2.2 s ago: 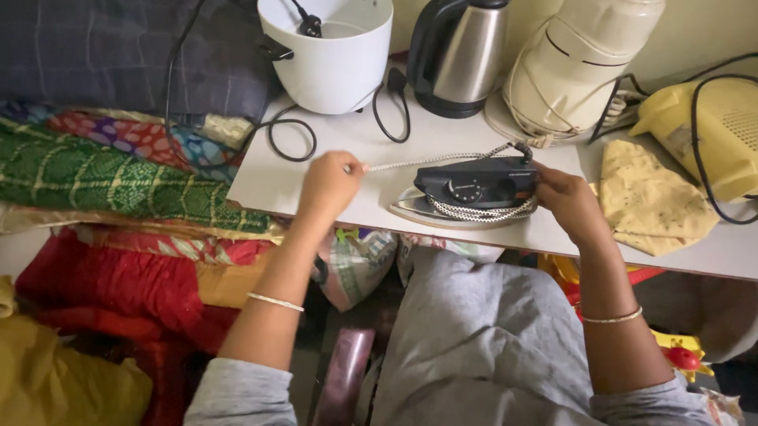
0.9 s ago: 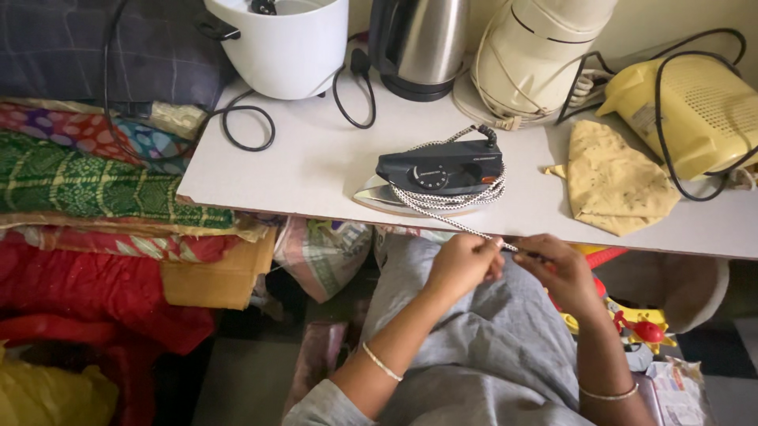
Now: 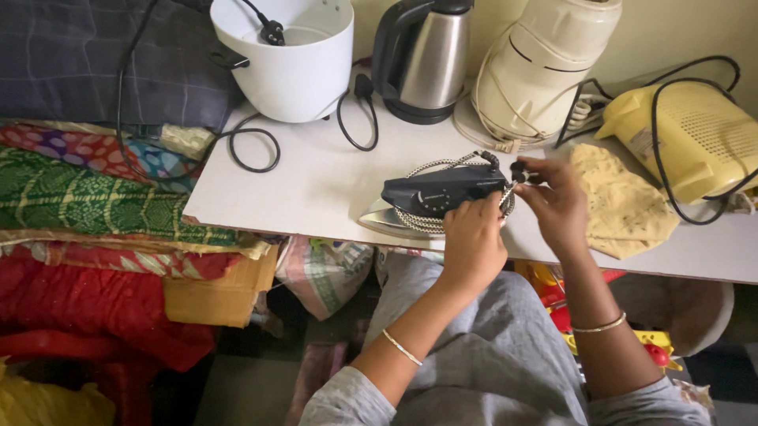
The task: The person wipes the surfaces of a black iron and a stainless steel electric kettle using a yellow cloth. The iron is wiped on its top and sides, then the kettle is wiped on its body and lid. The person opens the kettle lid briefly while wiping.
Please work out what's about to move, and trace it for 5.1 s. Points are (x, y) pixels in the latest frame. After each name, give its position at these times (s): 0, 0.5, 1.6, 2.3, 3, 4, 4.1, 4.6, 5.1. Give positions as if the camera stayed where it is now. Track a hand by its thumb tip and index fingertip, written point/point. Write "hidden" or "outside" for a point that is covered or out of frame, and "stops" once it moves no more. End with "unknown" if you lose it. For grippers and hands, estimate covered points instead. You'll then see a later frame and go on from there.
black iron with braided cord: (438, 199) (439, 200) (443, 200) (454, 194) (464, 199) (509, 213) (501, 209) (597, 315) (601, 256)
yellow cloth: (622, 204) (622, 204) (622, 204) (622, 204) (602, 187) (584, 281) (554, 311) (685, 265) (594, 371)
left hand: (497, 223)/(501, 190) (503, 224)/(501, 181) (504, 219)/(509, 207) (493, 233)/(484, 204) (465, 180)/(460, 153) (503, 219)/(499, 201) (493, 212)/(489, 206) (574, 303)/(572, 285) (573, 256)/(541, 177)
right hand: (518, 187)/(530, 165) (507, 219)/(522, 181) (513, 231)/(529, 200) (526, 198)/(527, 180) (608, 202)/(617, 181) (561, 276)/(592, 218) (550, 294)/(577, 250) (679, 278)/(699, 240) (606, 298)/(606, 264)

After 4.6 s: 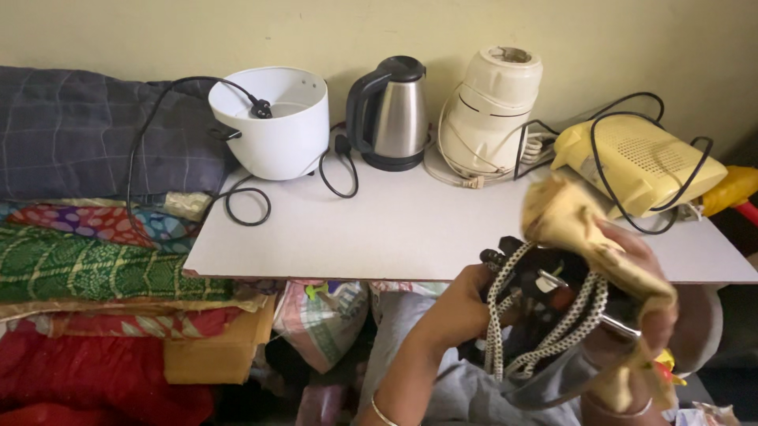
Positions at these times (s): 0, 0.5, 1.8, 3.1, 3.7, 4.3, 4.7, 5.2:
black iron with braided cord: (547, 317) (534, 260) (474, 252) (405, 204) (213, 265) (228, 221) (232, 215) (232, 215)
yellow cloth: (598, 260) (541, 362) (501, 225) (469, 321) (495, 295) (494, 287) (530, 288) (576, 291)
left hand: (521, 305)/(520, 292) (504, 261)/(473, 201) (447, 264)/(394, 196) (395, 223)/(363, 153) (224, 241)/(215, 246) (236, 197)/(225, 197) (333, 146)/(317, 127) (390, 108)/(371, 110)
right hand: (608, 276)/(621, 244) (554, 302)/(552, 273) (558, 263)/(535, 247) (478, 279)/(458, 290) (520, 245)/(500, 251) (527, 248)/(507, 248) (553, 258)/(533, 258) (592, 274)/(569, 272)

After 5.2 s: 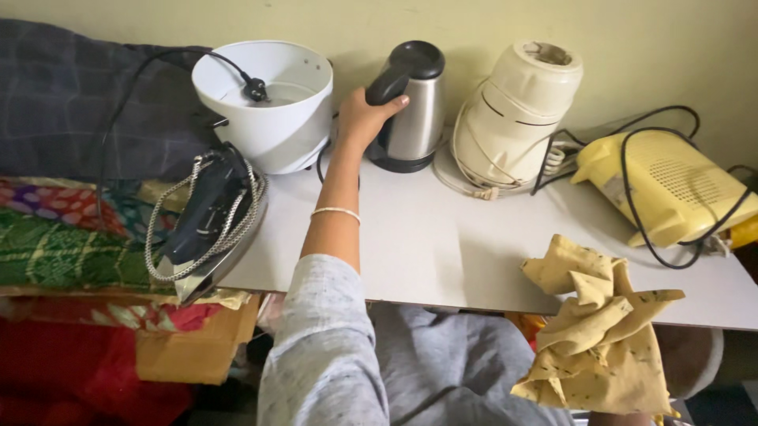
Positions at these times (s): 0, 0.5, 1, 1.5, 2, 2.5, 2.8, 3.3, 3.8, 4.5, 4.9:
yellow cloth: (598, 331) (576, 328) (576, 233) (559, 206) (583, 177) (569, 216) (569, 210) (570, 240) (615, 203) (525, 179) (529, 315)
stainless steel electric kettle: (407, 106) (433, 102) (517, 232) (494, 214) (532, 220) (503, 219) (517, 229) (529, 235) (554, 257) (562, 285) (556, 215)
left hand: (406, 100)/(383, 100) (417, 95)/(411, 108) (501, 242)/(493, 253) (494, 234)/(487, 247) (550, 251)/(531, 266) (508, 245)/(498, 259) (530, 265)/(511, 276) (520, 259)/(505, 267) (549, 301)/(524, 302) (452, 246)/(446, 273) (515, 269)/(495, 275)
right hand: (616, 310)/(589, 303) (586, 295)/(561, 290) (591, 224)/(583, 208) (504, 261)/(522, 231) (605, 180)/(598, 156) (515, 260)/(563, 227) (570, 225)/(577, 195) (586, 234)/(566, 234) (639, 208)/(621, 184) (565, 225)/(544, 212) (530, 253)/(509, 242)

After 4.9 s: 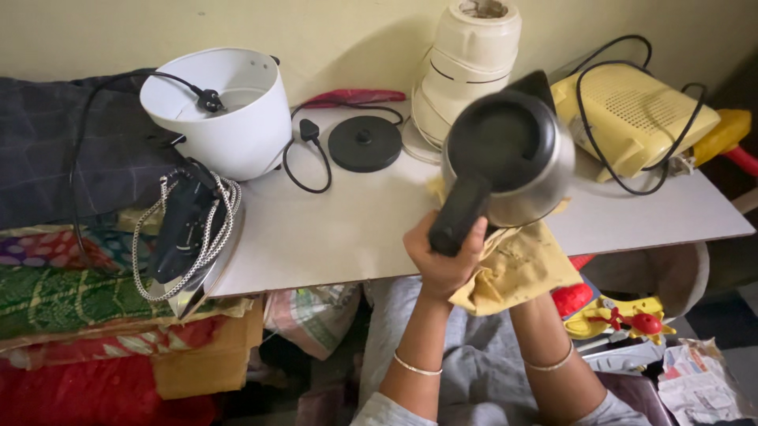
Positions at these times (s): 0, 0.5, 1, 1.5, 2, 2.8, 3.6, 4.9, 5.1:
yellow cloth: (512, 263) (575, 147) (562, 161) (539, 158) (506, 191) (550, 233) (526, 150) (553, 185) (531, 214)
stainless steel electric kettle: (503, 160) (508, 184) (408, 182) (410, 174) stops
left hand: (478, 219)/(462, 228) (462, 210)/(461, 227) (422, 199)/(408, 213) (508, 224)/(474, 203) (512, 145)/(497, 150) (491, 166)/(496, 150) (551, 174)/(518, 110) (507, 151)/(508, 144) (491, 236)/(493, 231)
right hand: (504, 203)/(484, 198) (534, 162)/(517, 156) (549, 137)/(564, 125) (559, 124)/(571, 113) (522, 211)/(537, 170) (615, 141)/(620, 132) (561, 170)/(563, 131) (612, 146)/(610, 128) (597, 221)/(581, 201)

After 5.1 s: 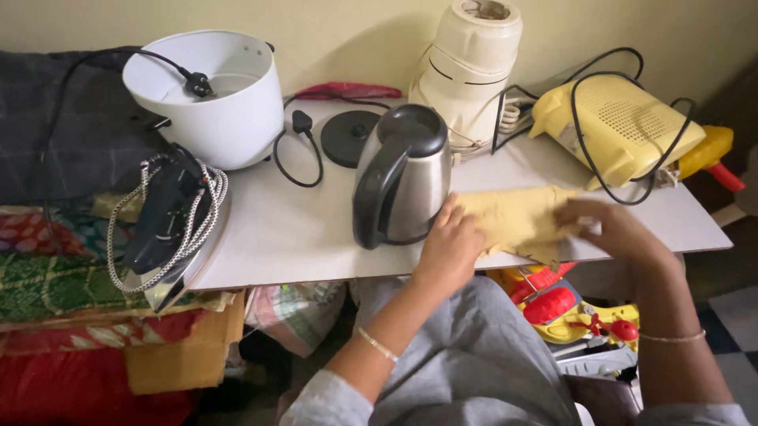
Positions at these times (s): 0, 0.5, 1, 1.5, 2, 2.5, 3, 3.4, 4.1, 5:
yellow cloth: (515, 221) (527, 227) (528, 231) (502, 164) (387, 119) (426, 139) (493, 116) (377, 132) (424, 170) (392, 152)
stainless steel electric kettle: (402, 175) (402, 175) (402, 175) (402, 175) (407, 189) (407, 193) (406, 178) (410, 187) (395, 177) (405, 194)
left hand: (476, 242)/(478, 237) (503, 205)/(495, 197) (540, 212)/(536, 181) (399, 194)/(323, 166) (393, 192)/(365, 167) (392, 195)/(375, 179) (387, 185)/(369, 169) (391, 188)/(374, 174) (388, 189)/(375, 175) (394, 194)/(379, 189)
right hand: (578, 231)/(564, 211) (545, 188)/(535, 187) (565, 207)/(543, 191) (510, 184)/(536, 142) (364, 133)/(375, 103) (396, 143)/(410, 110) (501, 95)/(485, 92) (343, 139)/(363, 131) (401, 199)/(405, 150) (378, 169)/(370, 138)

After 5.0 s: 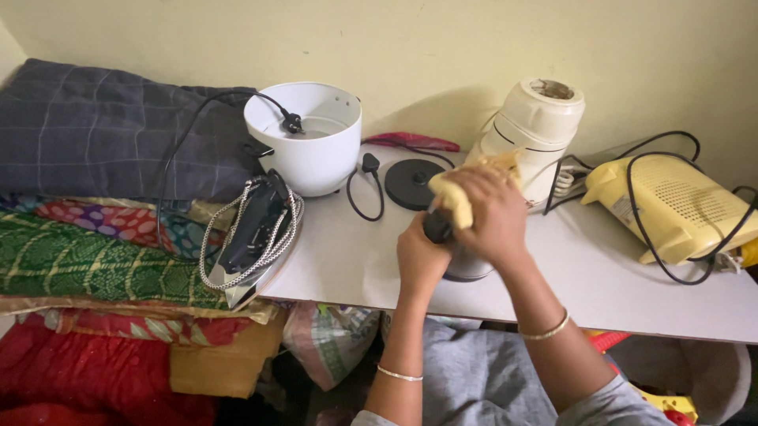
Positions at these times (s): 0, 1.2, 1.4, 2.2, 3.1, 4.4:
yellow cloth: (464, 192) (493, 241) (491, 265) (472, 193) (485, 278) (582, 224)
stainless steel electric kettle: (464, 231) (456, 204) (460, 203) (447, 205) (457, 205) (497, 210)
left hand: (455, 229)/(441, 223) (444, 233)/(493, 241) (455, 224)/(500, 234) (477, 229)/(490, 234) (466, 206)/(503, 237) (499, 166)/(486, 156)
right hand: (449, 205)/(446, 177) (469, 266)/(485, 226) (463, 291)/(482, 257) (456, 187)/(470, 157) (463, 285)/(508, 257) (555, 236)/(573, 190)

